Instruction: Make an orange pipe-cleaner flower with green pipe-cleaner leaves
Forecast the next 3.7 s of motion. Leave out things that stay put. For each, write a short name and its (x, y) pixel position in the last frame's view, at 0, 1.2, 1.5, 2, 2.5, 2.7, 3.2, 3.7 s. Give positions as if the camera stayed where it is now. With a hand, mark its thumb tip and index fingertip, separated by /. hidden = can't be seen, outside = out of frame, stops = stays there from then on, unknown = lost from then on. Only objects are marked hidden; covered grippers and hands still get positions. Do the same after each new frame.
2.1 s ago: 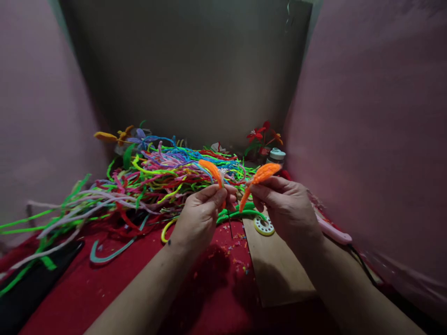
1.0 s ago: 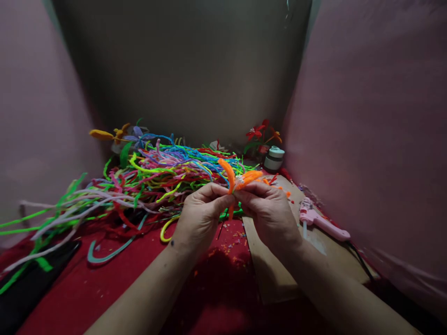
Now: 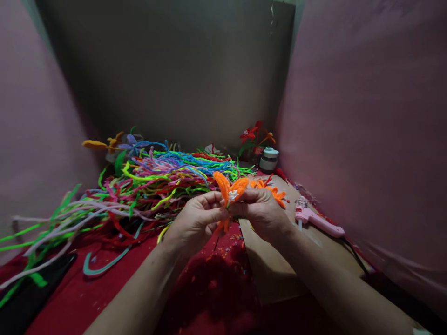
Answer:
orange pipe-cleaner flower on wire stem: (228, 194) (214, 179) (216, 180) (240, 191) (226, 186) (225, 184) (216, 178) (197, 172)
pink hot glue gun: (312, 217) (312, 217) (312, 217) (312, 217) (312, 217) (312, 217) (314, 213) (290, 190)
orange pipe-cleaner petal: (240, 186) (222, 171) (223, 172) (250, 184) (234, 176) (233, 172) (222, 168) hidden
orange pipe-cleaner petal: hidden hidden hidden (251, 206) (244, 185) (242, 179) (231, 171) (210, 162)
left hand: (232, 211)/(230, 203) (219, 193)/(216, 195) (222, 194)/(220, 193) (246, 210)/(253, 204) (229, 203)/(233, 203) (229, 200)/(230, 195) (221, 195)/(223, 190) (205, 186)/(206, 180)
right hand: (229, 208)/(230, 206) (277, 198)/(275, 198) (278, 182)/(274, 183) (262, 211)/(254, 207) (311, 212)/(307, 202) (322, 224)/(317, 214) (314, 220)/(313, 217) (290, 200)/(274, 195)

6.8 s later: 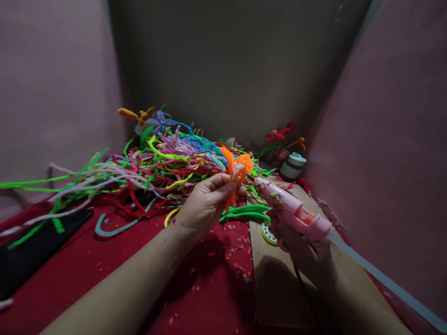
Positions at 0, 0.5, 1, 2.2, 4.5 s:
orange pipe-cleaner flower on wire stem: (235, 170) (234, 169) (233, 166) (250, 179) (258, 195)
pink hot glue gun: (291, 210) (305, 216) (317, 221) (344, 242) (344, 242)
orange pipe-cleaner petal: (247, 165) (245, 164) (246, 163) (267, 177) (275, 193)
left hand: (238, 185)/(237, 186) (237, 183)/(236, 184) (235, 181)/(234, 181) (253, 197)/(255, 196) unknown

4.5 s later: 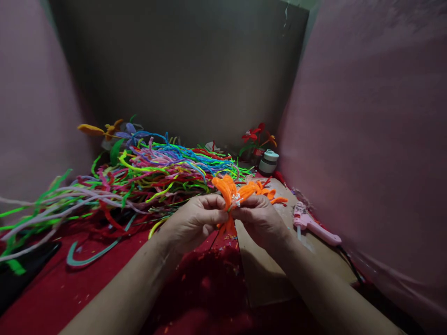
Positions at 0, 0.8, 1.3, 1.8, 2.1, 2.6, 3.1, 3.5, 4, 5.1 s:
orange pipe-cleaner flower on wire stem: (232, 195) (234, 189) (233, 182) (214, 173) (214, 174) (216, 175) (216, 176) (226, 186) (235, 189) (218, 180)
pink hot glue gun: (309, 223) (309, 223) (309, 223) (309, 223) (309, 223) (309, 223) (309, 223) (309, 223) (309, 223) (317, 214)
orange pipe-cleaner petal: (247, 191) (248, 186) (247, 181) (225, 165) (225, 167) (227, 169) (226, 169) (235, 177) (246, 184) hidden
orange pipe-cleaner petal: hidden hidden hidden hidden hidden hidden (266, 180) (260, 190) (259, 207) (240, 184)
right hand: (231, 213)/(230, 206) (233, 205)/(233, 203) (241, 201)/(234, 194) (273, 186)/(272, 185) (275, 191)/(272, 189) (268, 184)/(269, 185) (267, 181)/(267, 182) (265, 189)/(264, 186) (260, 208)/(261, 201) (313, 224)/(309, 219)

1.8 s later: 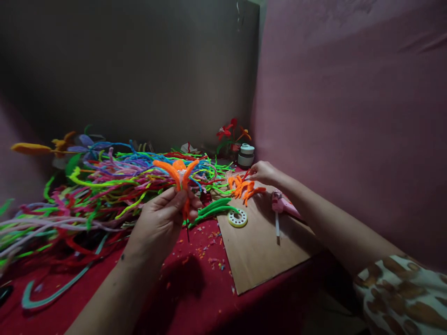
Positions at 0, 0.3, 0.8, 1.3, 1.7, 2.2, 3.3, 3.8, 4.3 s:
orange pipe-cleaner flower on wire stem: (180, 178) (182, 179) (184, 179) (184, 180) (197, 188) (205, 190) (186, 184) (161, 177) (163, 178)
pink hot glue gun: (282, 204) (282, 204) (282, 204) (282, 204) (282, 204) (282, 204) (288, 198) (240, 178) (232, 195)
orange pipe-cleaner petal: (191, 167) (193, 169) (195, 170) (194, 171) (204, 178) (215, 183) hidden hidden hidden
orange pipe-cleaner petal: hidden hidden hidden (243, 174) (230, 185) (231, 202) (210, 183) (184, 173) (186, 175)
left hand: (190, 192)/(192, 194) (190, 194)/(192, 195) (193, 194)/(195, 195) (192, 194)/(194, 198) (203, 201)/(206, 199) (212, 206)/(213, 204) (198, 196)/(196, 195) (175, 187)/(175, 187) (176, 187)/(175, 187)
right hand: (250, 179)/(250, 178) (253, 183)/(250, 182) (246, 178)/(248, 178) (244, 174)/(244, 176) (234, 185)/(234, 182) (233, 203)/(232, 196) (286, 208)/(282, 203) (237, 193)/(233, 203) (228, 210)/(224, 215)

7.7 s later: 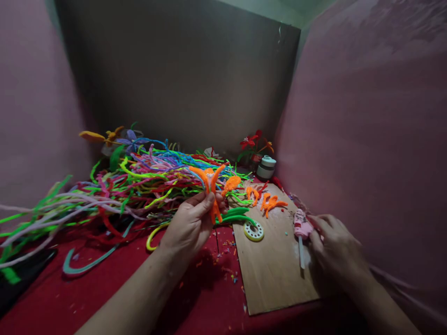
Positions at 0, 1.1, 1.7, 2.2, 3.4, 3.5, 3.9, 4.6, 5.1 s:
orange pipe-cleaner flower on wire stem: (210, 181) (229, 192) (232, 191) (233, 191) (233, 195) (233, 196) (234, 199) (234, 196) (240, 203)
pink hot glue gun: (302, 226) (311, 232) stops
orange pipe-cleaner petal: (232, 183) (249, 194) (248, 193) (249, 191) (247, 196) (247, 198) (245, 208) (248, 205) (256, 213)
left hand: (218, 194)/(217, 194) (233, 205)/(234, 215) (234, 210)/(232, 221) (234, 214)/(231, 224) (235, 214)/(242, 208) (235, 215)/(241, 207) (236, 218)/(242, 223) (236, 215)/(238, 216) (236, 221)/(235, 232)
right hand: (308, 228)/(299, 219) (237, 207)/(235, 210) (233, 205)/(235, 205) (233, 206)/(239, 206) (231, 208)/(226, 206) (230, 210)/(227, 208) (231, 216)/(232, 220) (234, 217)/(229, 216) (238, 217)/(237, 227)

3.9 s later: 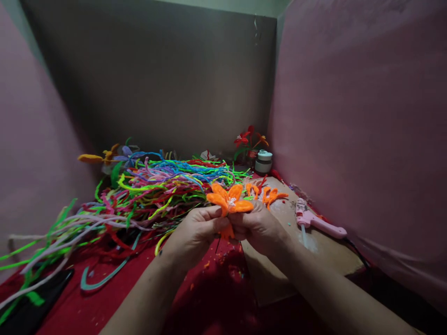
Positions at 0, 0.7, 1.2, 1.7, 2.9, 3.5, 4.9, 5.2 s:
orange pipe-cleaner flower on wire stem: (229, 200) (229, 197) (235, 203) (231, 209) (209, 181) (226, 189) (232, 192) (226, 190)
orange pipe-cleaner petal: (241, 207) (242, 204) (250, 211) (252, 214) (223, 175) hidden hidden hidden
orange pipe-cleaner petal: hidden hidden hidden hidden (264, 177) (249, 197) (253, 203) (249, 198)
left hand: (232, 218)/(240, 222) (233, 215)/(236, 215) (233, 220)/(235, 231) (229, 225)/(232, 234) (208, 198)/(216, 206) (231, 206)/(237, 210) (232, 208)/(240, 219) (227, 206)/(235, 215)
right hand: (228, 217)/(230, 220) (229, 217)/(224, 217) (232, 217)/(233, 227) (231, 227)/(239, 236) (261, 182)/(262, 174) (247, 208)/(249, 202) (264, 201)/(262, 206) (277, 196)/(275, 200)

